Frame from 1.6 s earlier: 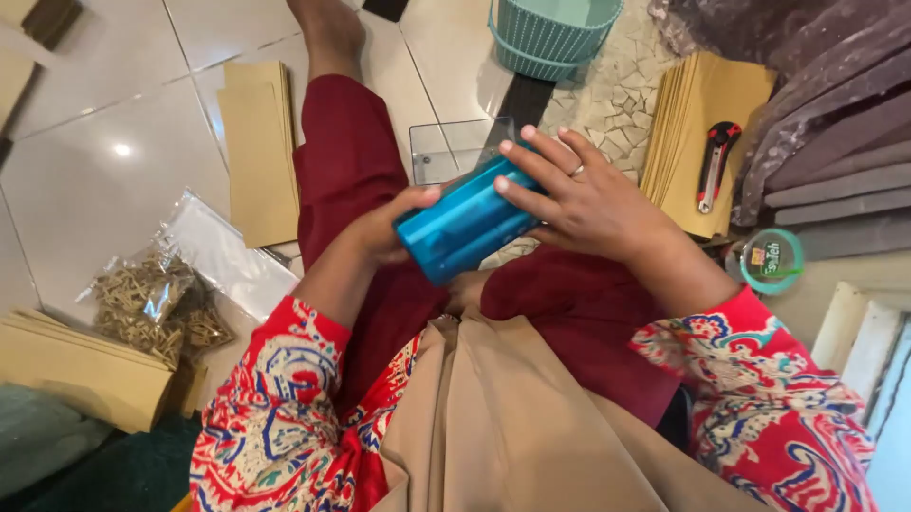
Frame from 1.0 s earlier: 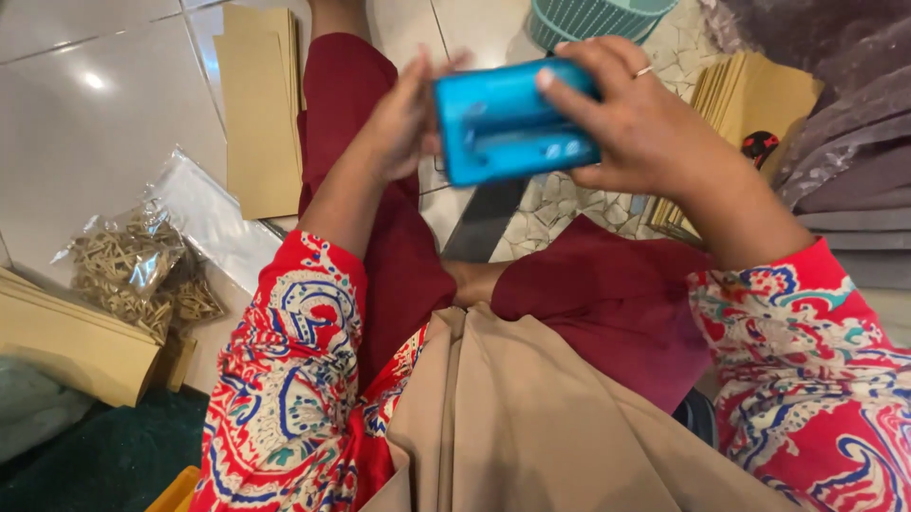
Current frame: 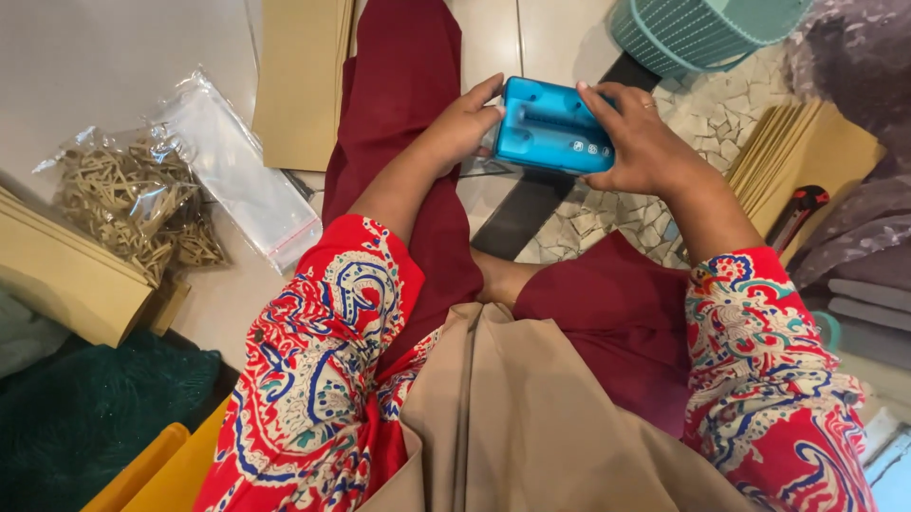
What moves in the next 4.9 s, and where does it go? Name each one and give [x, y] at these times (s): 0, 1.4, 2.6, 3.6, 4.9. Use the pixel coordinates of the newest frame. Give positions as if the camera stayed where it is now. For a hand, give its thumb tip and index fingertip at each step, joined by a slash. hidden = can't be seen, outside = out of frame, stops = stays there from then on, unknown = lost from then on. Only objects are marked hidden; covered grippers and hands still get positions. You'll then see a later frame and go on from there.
blue hand-crank paper shredder: [557, 127] [588, 152] [577, 145] stops
small bunch of brown paper sheets: hidden hidden hidden [389, 8] [678, 145]
left hand: [501, 109]/[501, 73] [527, 136]/[500, 78] [292, 74]/[232, 63] [348, 21]/[343, 22] [283, 80]/[268, 80]
right hand: [587, 185]/[581, 85] [658, 161]/[665, 137] [659, 154]/[671, 121] [631, 164]/[636, 128] [699, 182]/[696, 171]

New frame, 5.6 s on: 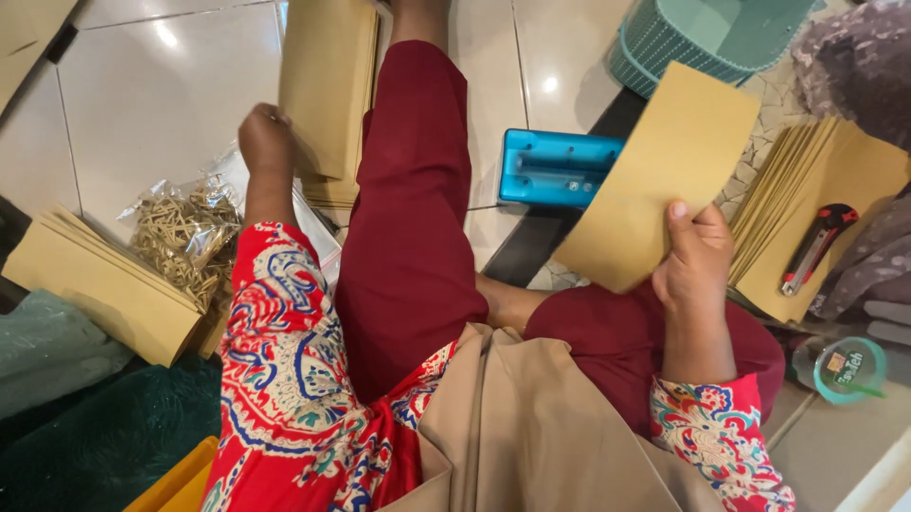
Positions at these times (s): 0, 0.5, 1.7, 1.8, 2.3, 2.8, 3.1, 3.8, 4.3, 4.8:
small bunch of brown paper sheets: [660, 178] [629, 191] [641, 216] [641, 214] [628, 201] [616, 187] [591, 195] [582, 204] stops
brown paper sheet: [325, 82] [459, 117] [575, 166] [561, 179] [352, 130] [301, 59] [332, 122] stops
left hand: [283, 119]/[279, 113] [407, 149]/[407, 144] [507, 233]/[505, 231] [504, 230]/[502, 226] [308, 113]/[292, 89] [295, 111]/[280, 91] [306, 138]/[275, 107] [543, 235]/[538, 238] [530, 242]/[530, 235] [539, 245]/[541, 239]
right hand: [675, 202]/[680, 185] [637, 224]/[619, 208] [637, 234]/[635, 247] [635, 235]/[634, 249] [655, 227]/[661, 241] [650, 220]/[654, 229] [625, 229]/[636, 239] [624, 250]/[620, 268] [632, 240]/[631, 256] [632, 244]/[614, 254]

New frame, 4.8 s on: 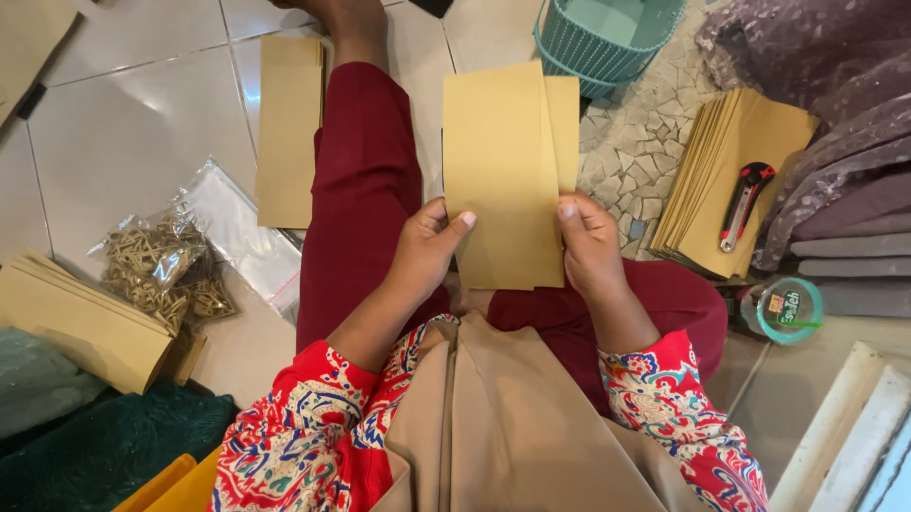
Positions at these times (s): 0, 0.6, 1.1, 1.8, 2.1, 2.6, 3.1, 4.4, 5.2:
small bunch of brown paper sheets: [508, 174] [512, 185] [384, 143] [377, 180] [395, 176] [279, 151] [239, 266] [292, 170] [245, 242]
left hand: [474, 214]/[476, 209] [486, 218]/[479, 183] [361, 139]/[371, 123] [273, 140]/[213, 101] [308, 144]/[261, 103] [276, 162]/[266, 171] [250, 278]/[241, 266] [282, 186]/[292, 177] [243, 244]/[235, 255]
right hand: [555, 201]/[541, 213] [529, 220]/[565, 157] [518, 220]/[529, 189] [524, 245]/[524, 212] [522, 236]/[532, 196] [550, 204]/[558, 166] [560, 203]/[557, 173] [547, 183]/[539, 160] [549, 191]/[540, 169]

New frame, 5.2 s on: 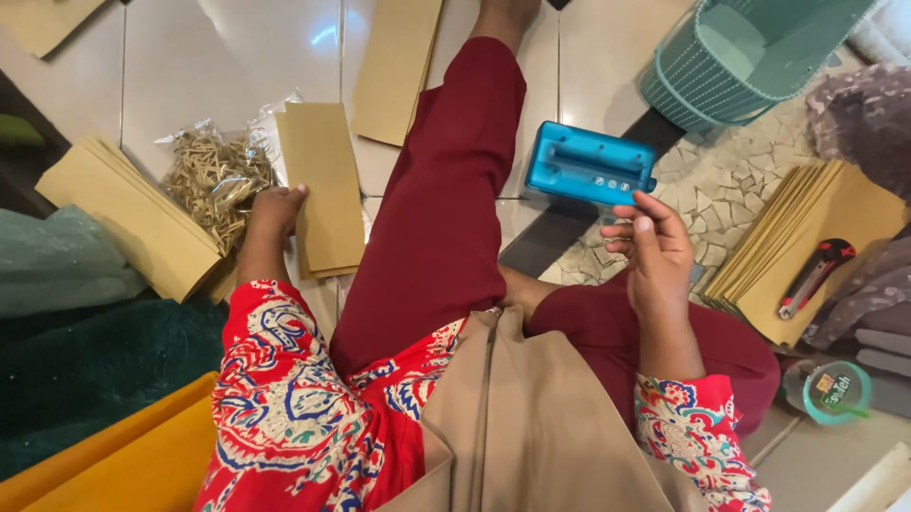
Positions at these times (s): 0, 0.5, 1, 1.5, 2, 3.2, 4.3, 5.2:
small bunch of brown paper sheets: [323, 188] [338, 177] stops
brown paper sheet: hidden [241, 167] [447, 105] [573, 205] [667, 94] [626, 116] [620, 126] [611, 132]
left hand: [311, 188]/[297, 196] [219, 164]/[222, 176] [414, 128]/[408, 137] [544, 226]/[551, 210] [602, 137]/[577, 142] [587, 144]/[567, 146] stops
right hand: [645, 220]/[641, 195] [647, 224]/[647, 199] [620, 235]/[607, 212] [597, 233]/[591, 219] [674, 143]/[671, 135] [650, 151]/[650, 152] [642, 155]/[646, 154] [659, 159]/[660, 144]

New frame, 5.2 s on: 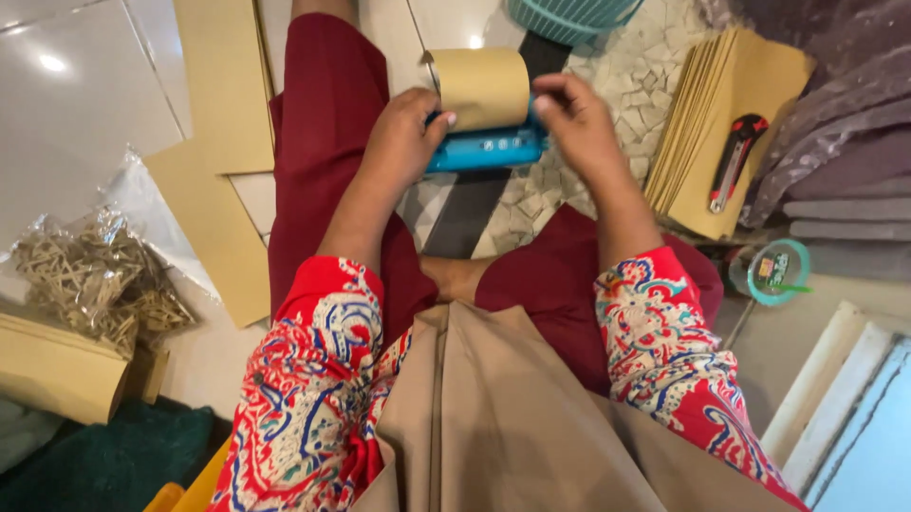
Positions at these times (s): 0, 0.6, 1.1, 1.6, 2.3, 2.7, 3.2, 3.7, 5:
blue hand-crank paper shredder: [484, 139] [484, 147] [486, 142] [482, 143] [482, 129] [488, 119] [478, 129] [479, 134] [473, 136]
left hand: [452, 115]/[440, 120] [450, 114]/[441, 118] [449, 114]/[444, 110] [513, 171]/[525, 151] [514, 169]/[526, 147] [513, 167]/[525, 145] stops
right hand: [540, 102]/[535, 84] [527, 157]/[532, 130] [528, 161]/[545, 128] [529, 173]/[555, 128] [558, 184]/[561, 139] [562, 106]/[571, 79] [538, 146]/[540, 146] [565, 160]/[570, 142] [568, 164]/[570, 147]

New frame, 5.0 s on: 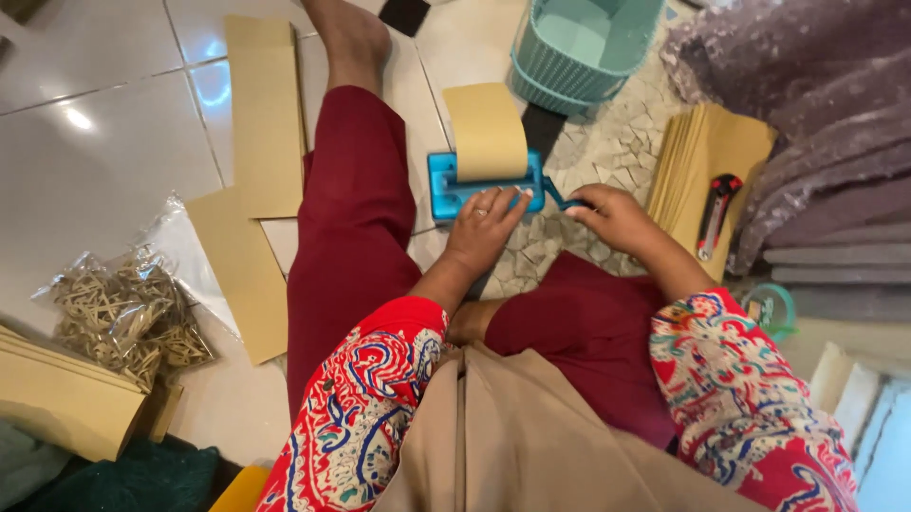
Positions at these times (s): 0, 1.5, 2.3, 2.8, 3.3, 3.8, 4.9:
right hand: [567, 212]/[568, 197] [570, 189]/[571, 175] [552, 225]/[551, 220] [572, 213]/[571, 196] [541, 156]/[544, 154] [559, 236]/[560, 219] [548, 214]/[548, 211]

